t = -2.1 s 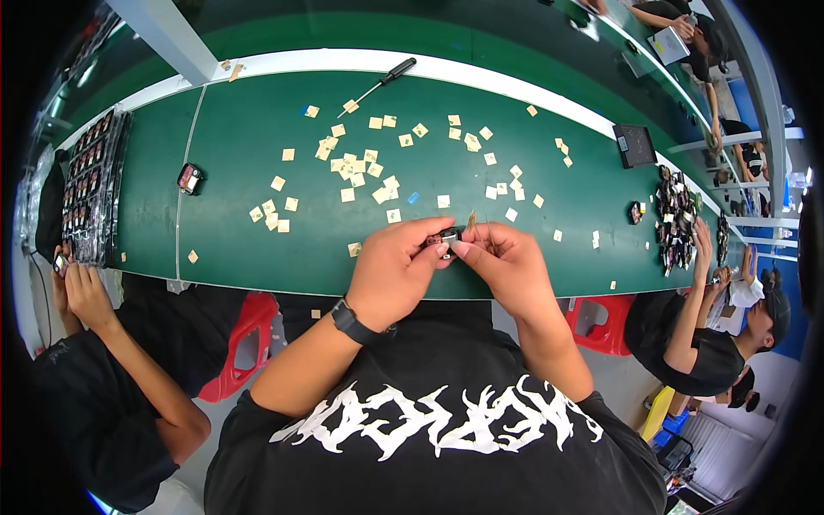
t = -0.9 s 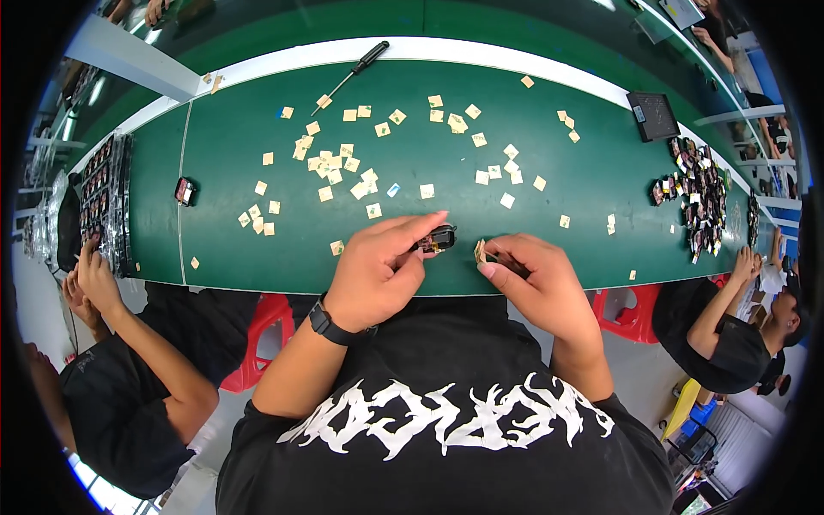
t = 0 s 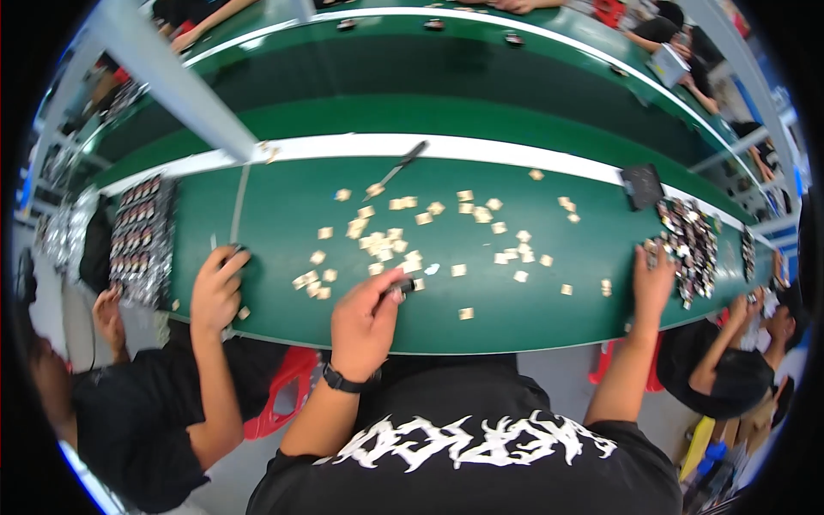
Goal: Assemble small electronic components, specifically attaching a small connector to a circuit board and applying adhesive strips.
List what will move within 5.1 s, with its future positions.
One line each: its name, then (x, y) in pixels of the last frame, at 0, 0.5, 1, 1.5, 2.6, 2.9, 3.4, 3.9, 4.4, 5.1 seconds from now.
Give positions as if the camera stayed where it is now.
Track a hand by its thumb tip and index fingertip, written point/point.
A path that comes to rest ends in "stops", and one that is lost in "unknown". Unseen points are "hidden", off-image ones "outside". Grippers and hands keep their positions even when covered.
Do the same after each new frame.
small black circuit module with battery: (403, 287) (250, 273) (295, 284) (295, 284) (295, 284) (295, 284) (295, 284) (295, 284) (295, 284) hidden
small black circuit module with battery: (651, 252) (633, 249) (544, 292) (521, 300) (515, 319) (516, 323) (519, 324) (518, 324) (514, 319) (508, 319)
metal tweezers with stacked adhesive backings: hidden hidden (544, 321) (541, 302) (542, 318) (541, 325) (548, 330) (545, 334) (544, 322) (531, 305)
left hand: (391, 295)/(396, 272) (246, 273)/(234, 261) (519, 299)/(528, 279) (510, 304)/(515, 284) (511, 330)/(522, 306) (506, 331)/(520, 310) (509, 331)/(523, 316) (506, 337)/(521, 314) (504, 333)/(514, 305) (500, 332)/(507, 300)
right hand: (641, 250)/(660, 243) (628, 262)/(634, 257) (530, 318)/(543, 298) (549, 313)/(554, 307) (536, 329)/(535, 323) (525, 331)/(526, 328) (527, 331)/(529, 331) (524, 330)/(521, 325) (517, 323)/(525, 333) (508, 319)/(518, 318)

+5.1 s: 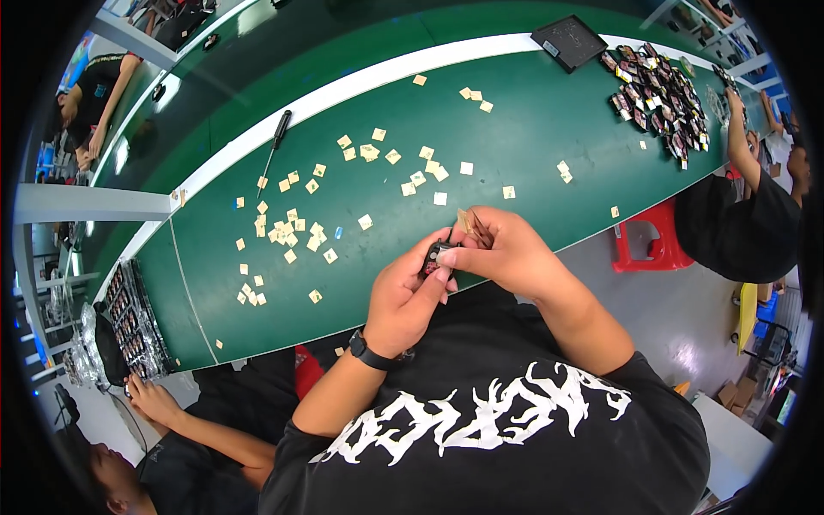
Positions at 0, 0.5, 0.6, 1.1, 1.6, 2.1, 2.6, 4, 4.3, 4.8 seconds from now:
small black circuit module with battery: (438, 257) (441, 263) (440, 261) (434, 255) (438, 261) (374, 261) (211, 293) (204, 299) stops
small black circuit module with battery: (621, 107) (621, 107) (621, 107) (621, 107) (621, 107) (621, 107) (626, 109) (530, 202) (413, 277) (393, 238)
metal tweezers with stacked adhesive backings: (471, 228) (483, 223) (482, 221) (457, 275) (485, 266) (591, 173) hidden (584, 230) (458, 278) (452, 247)
left hand: (444, 271)/(444, 231) (447, 273)/(445, 232) (448, 272)/(445, 229) (440, 275)/(435, 224) (435, 283)/(436, 229) (371, 274)/(356, 236) (207, 300)/(199, 290) (352, 213)/(401, 150) (417, 237)/(449, 233) (400, 243)/(393, 217)
right hand: (447, 254)/(461, 248) (468, 236)/(473, 245) (467, 236)/(475, 246) (464, 278)/(445, 246) (482, 280)/(467, 249) (580, 190)/(582, 181) (621, 125)/(630, 114) (580, 212)/(582, 195) (471, 272)/(457, 255) (459, 258)/(449, 246)

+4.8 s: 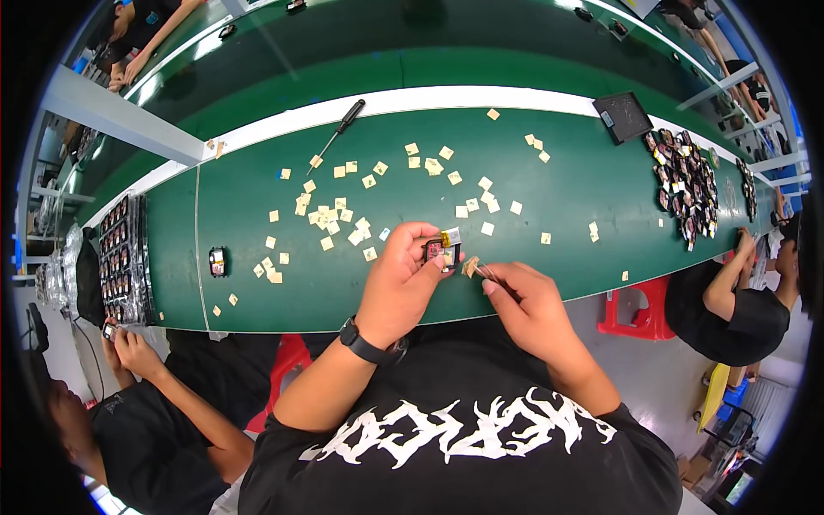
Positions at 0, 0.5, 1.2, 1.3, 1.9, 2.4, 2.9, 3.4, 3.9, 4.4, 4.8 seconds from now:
small black circuit module with battery: (443, 252) (444, 259) (436, 251) (435, 253) (429, 254) (428, 260) (425, 257) (424, 257) (423, 251) (423, 252) (422, 258)
metal tweezers with stacked adhesive backings: (487, 274) (461, 269) (465, 266) (476, 261) (467, 258) (467, 243) (459, 246) (466, 236) (458, 243) (470, 240) (476, 254)
left hand: (439, 258)/(438, 233) (437, 263)/(444, 242) (424, 249)/(436, 232) (428, 251)/(437, 233) (439, 261)/(439, 239) stops
right hand: (491, 286)/(483, 272) (467, 280)/(469, 279) (468, 277)/(465, 277) (477, 273)/(473, 272) (458, 266)/(459, 249) (458, 265)/(457, 261) (452, 264)/(453, 262) (450, 260)/(458, 254) (446, 262)/(451, 254) (459, 257)/(460, 248) (455, 265)/(458, 263)

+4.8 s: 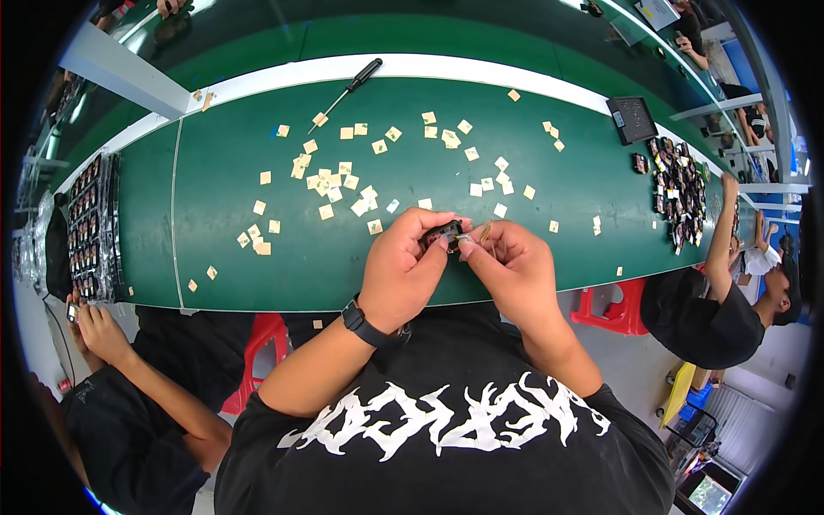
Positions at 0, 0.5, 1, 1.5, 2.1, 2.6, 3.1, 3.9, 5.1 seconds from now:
small black circuit module with battery: (444, 237) (444, 239) (443, 238) (436, 231) (429, 227) (410, 229) (423, 227) (406, 248) (488, 278)
small black circuit module with battery: (640, 164) (640, 164) (640, 164) (640, 164) (640, 164) (640, 164) (640, 164) (640, 164) (606, 204)
metal tweezers with stacked adhesive backings: (487, 236) (495, 236) (500, 239) (489, 224) (476, 196) (456, 196) (454, 199) (637, 198) (608, 214)
left hand: (443, 241)/(453, 217) (444, 243)/(453, 220) (441, 242)/(453, 222) (439, 239)/(444, 217) (431, 242)/(434, 211) (414, 242)/(411, 208) (426, 239)/(427, 207) (411, 258)/(401, 210) (455, 309)/(498, 237)
right hand: (464, 246)/(467, 244) (463, 252)/(473, 251) (460, 247)/(463, 247) (450, 236)/(449, 241) (444, 222)/(462, 221) (425, 222)/(444, 220) (442, 229)/(430, 223) (625, 199)/(631, 192) (603, 216)/(614, 202)

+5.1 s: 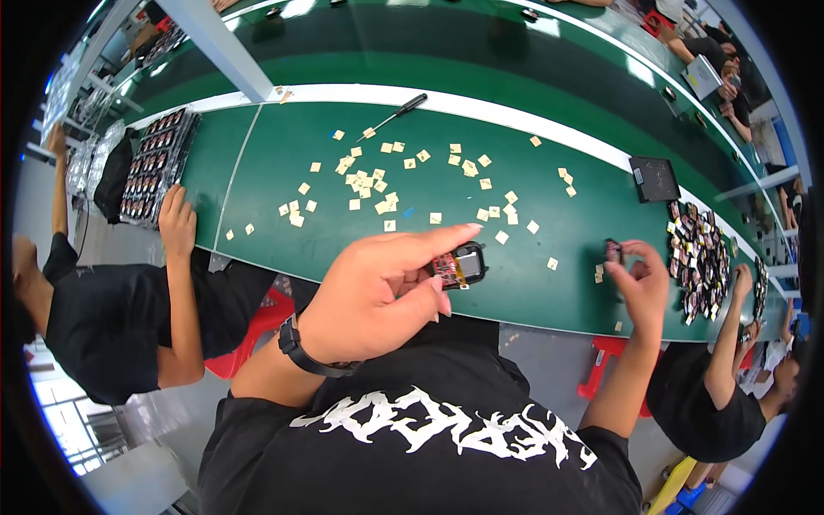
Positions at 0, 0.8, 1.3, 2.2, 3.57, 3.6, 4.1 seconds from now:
small black circuit module with battery: (458, 265) (402, 251) (391, 257) (397, 265) (406, 275) (406, 276) (403, 270)
small black circuit module with battery: (613, 254) (507, 263) stops
metal tweezers with stacked adhesive backings: (615, 267) (494, 283) (434, 310) (414, 311) (413, 326) stops
left hand: (425, 286)/(472, 231) (393, 259)/(419, 231) (385, 263)/(422, 244) (384, 280)/(422, 252) (390, 284)/(421, 265) stops
right hand: (610, 268)/(623, 254) (496, 296)/(498, 284) (461, 306)/(454, 291) (450, 316)/(447, 298) (447, 334)/(443, 307) (447, 333)/(443, 306) (446, 328)/(442, 300)

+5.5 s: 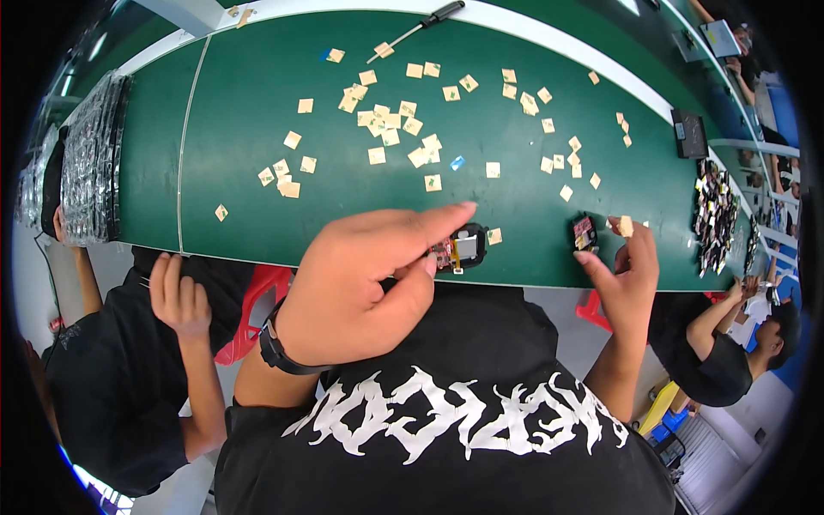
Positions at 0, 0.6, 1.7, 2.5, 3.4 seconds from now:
small black circuit module with battery: (461, 248) (357, 205) (220, 108) hidden hidden
small black circuit module with battery: (585, 234) (581, 227) (503, 218) (499, 215) (493, 218)
metal tweezers with stacked adhesive backings: (627, 227) (611, 221) (542, 233) (540, 214) (508, 225)
left hand: (415, 258)/(465, 212) (358, 225)/(378, 165) (480, 223)/(493, 196) (477, 228)/(477, 195) (475, 228)/(482, 198)
right hand: (582, 258)/(615, 221) (579, 241)/(600, 220) (517, 259)/(532, 212) (548, 233)/(541, 219) (525, 239)/(526, 230)

